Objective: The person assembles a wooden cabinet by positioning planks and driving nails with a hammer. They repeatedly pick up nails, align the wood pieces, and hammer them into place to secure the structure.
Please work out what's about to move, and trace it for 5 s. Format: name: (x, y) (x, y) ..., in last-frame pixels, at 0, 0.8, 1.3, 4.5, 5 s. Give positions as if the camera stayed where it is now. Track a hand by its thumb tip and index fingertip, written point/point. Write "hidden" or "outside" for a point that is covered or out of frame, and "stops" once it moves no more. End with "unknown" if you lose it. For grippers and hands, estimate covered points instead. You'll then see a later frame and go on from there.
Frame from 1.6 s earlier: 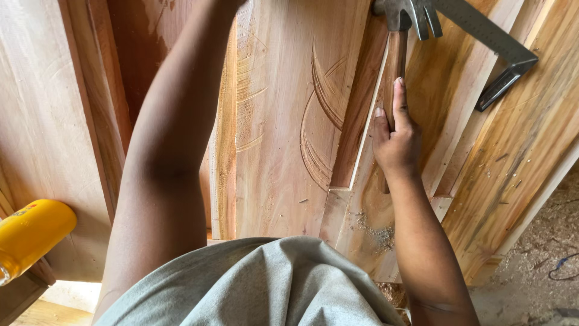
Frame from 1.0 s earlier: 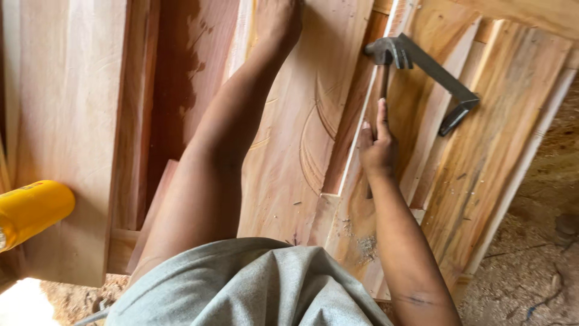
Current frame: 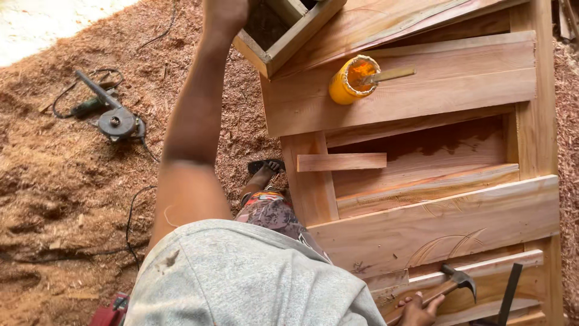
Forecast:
claw hammer with wooden handle: (439, 292) (416, 298) (403, 294) (534, 290) (510, 246)
bunch of nails: hidden hidden (296, 61) (364, 257) (364, 257)
left hand: outside (273, 32)/(272, 31) (289, 52)/(292, 50) unknown
right hand: (419, 290)/(447, 294) (396, 286)/(426, 295) (384, 287)/(410, 296) (552, 256)/(545, 253) (503, 250)/(523, 248)

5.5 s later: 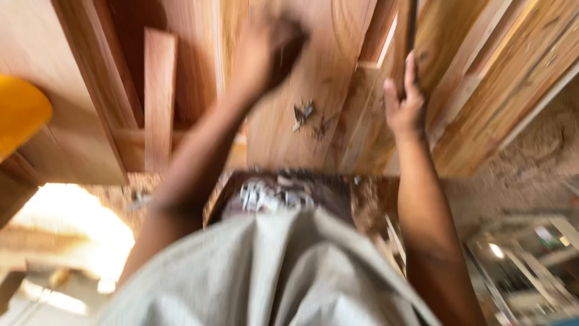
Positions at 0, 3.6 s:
claw hammer with wooden handle: (410, 32) (394, 65)
left hand: (297, 56)/(299, 50) (287, 38)/(297, 16)
right hand: (390, 77)/(415, 48) (379, 111)/(403, 86)

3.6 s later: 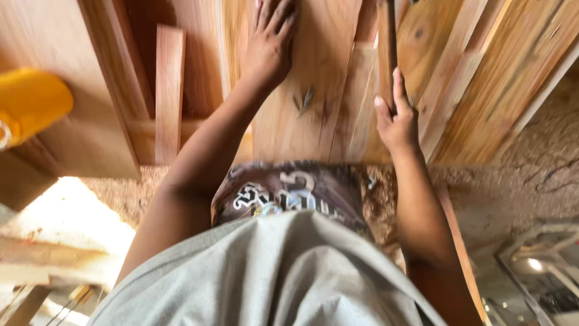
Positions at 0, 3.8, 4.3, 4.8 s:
claw hammer with wooden handle: (387, 50) (310, 106) (355, 125) (292, 102)
left hand: (284, 35)/(292, 14) (283, 86)/(246, 57) unknown
right hand: (377, 97)/(398, 69) (317, 138)/(328, 111) (330, 150)/(350, 125) (310, 126)/(312, 100)

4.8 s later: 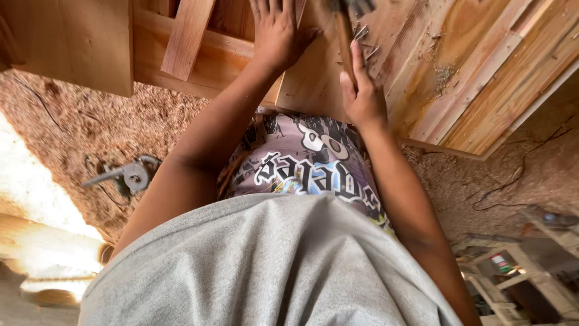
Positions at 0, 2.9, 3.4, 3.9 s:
claw hammer with wooden handle: (345, 41) outside outside (416, 15)
right hand: (355, 75)/(371, 40) outside outside (402, 44)/(430, 13)

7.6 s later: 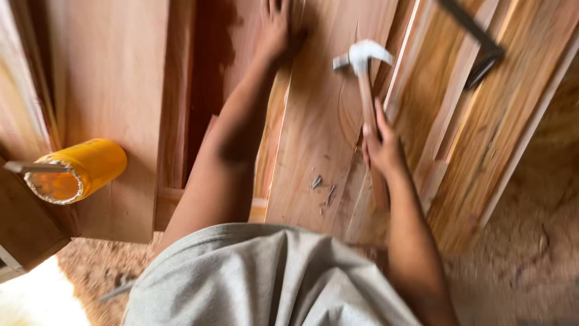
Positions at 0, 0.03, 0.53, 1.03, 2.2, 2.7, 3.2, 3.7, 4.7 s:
claw hammer with wooden handle: (368, 109) (371, 117) (367, 182) stops
short narrow wood strip: (208, 136) (208, 136) (204, 165) (219, 176) (255, 208) (263, 200) (257, 198) (262, 200) (266, 202)
left hand: (310, 27)/outside (310, 27)/outside (219, 183)/(201, 167) (227, 185)/(210, 163) (261, 201)/(254, 177) (270, 224)/(263, 198) (258, 198)/(245, 173) (258, 205)/(259, 182) (270, 230)/(269, 196)
right hand: (364, 128)/(377, 100) (366, 135)/(379, 107) (360, 194)/(367, 195) (324, 231)/(323, 234) (324, 243)/(327, 234) (296, 254)/(302, 246) (290, 257)/(295, 250) (312, 247)/(316, 240) (303, 243)/(308, 235)

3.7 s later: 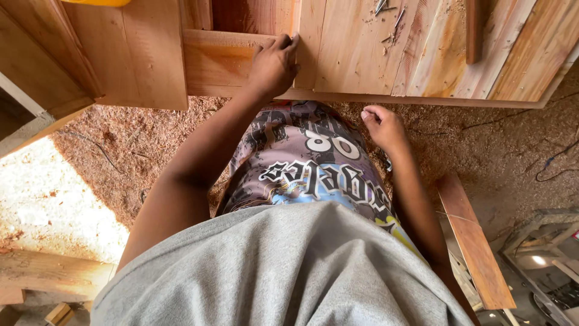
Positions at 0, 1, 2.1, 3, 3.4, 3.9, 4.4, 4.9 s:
short narrow wood strip: (309, 41) (313, 47) (308, 59) (304, 14) outside (181, 28) (165, 40) (165, 40)
yellow glue jar: (101, 3) (101, 3) (101, 3) (101, 3) (101, 3) outside outside outside
left hand: (298, 67)/(296, 34) (313, 101)/(310, 53) (286, 64)/(292, 38) (302, 54)/(298, 26) (305, 31)/(298, 8) (172, 68)/(171, 50) outside outside
right hand: (364, 113)/(367, 108) (352, 111)/(355, 106) (361, 158)/(360, 164) (366, 130)/(363, 131) (337, 83)/(337, 89) (325, 84)/(326, 90) unknown

